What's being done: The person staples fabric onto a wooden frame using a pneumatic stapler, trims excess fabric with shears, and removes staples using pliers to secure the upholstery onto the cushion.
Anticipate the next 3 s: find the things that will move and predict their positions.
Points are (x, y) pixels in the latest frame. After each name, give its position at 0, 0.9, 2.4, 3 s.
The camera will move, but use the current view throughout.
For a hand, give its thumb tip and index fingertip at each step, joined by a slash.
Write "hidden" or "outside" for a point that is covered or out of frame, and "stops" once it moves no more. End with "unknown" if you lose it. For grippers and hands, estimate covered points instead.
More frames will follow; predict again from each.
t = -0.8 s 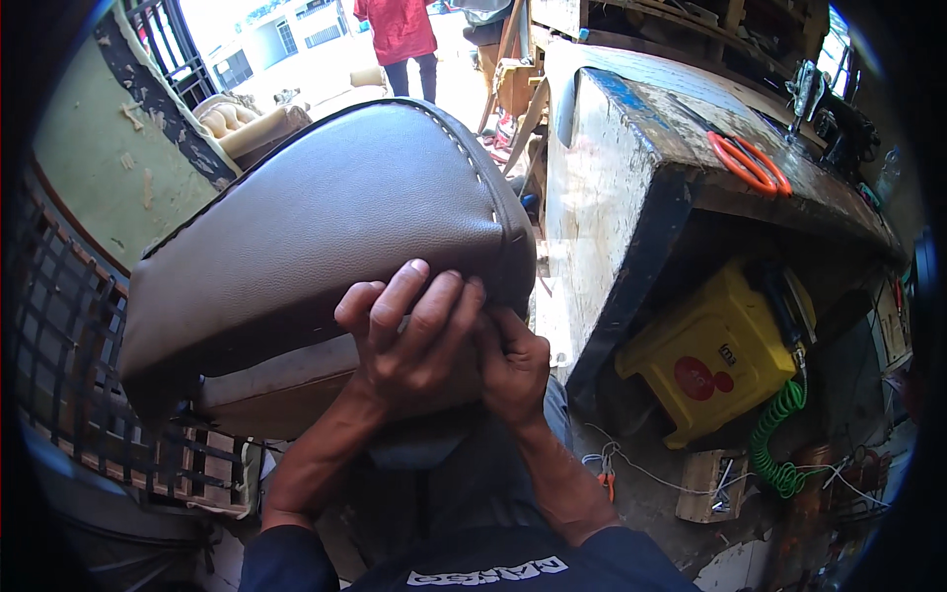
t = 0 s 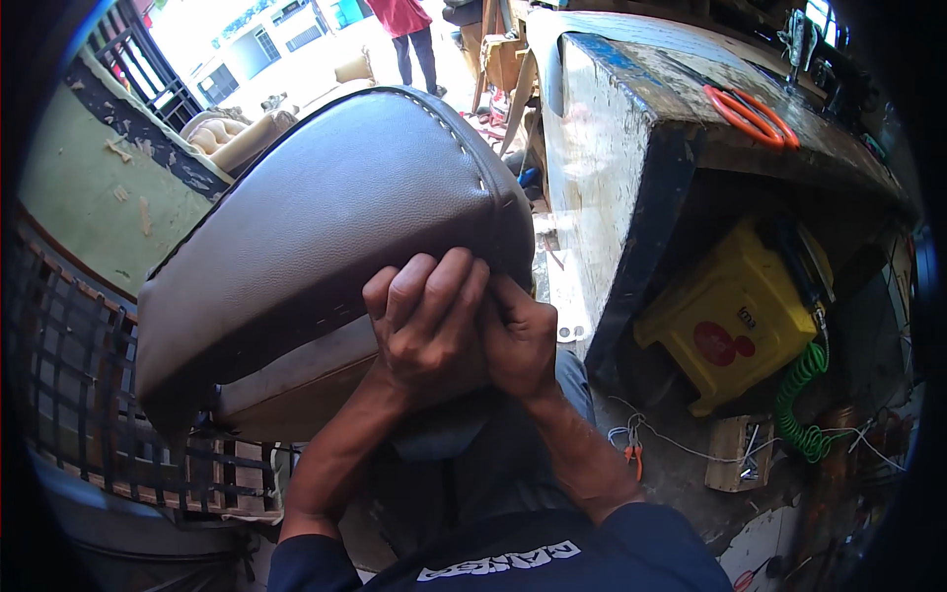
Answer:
blue pneumatic stapler with green coiled hose: (798, 266) (791, 247) (506, 353) (483, 344)
right hand: (476, 291)/(473, 283) (784, 265)/(804, 239) (550, 356)/(547, 281) (547, 343)/(552, 288)

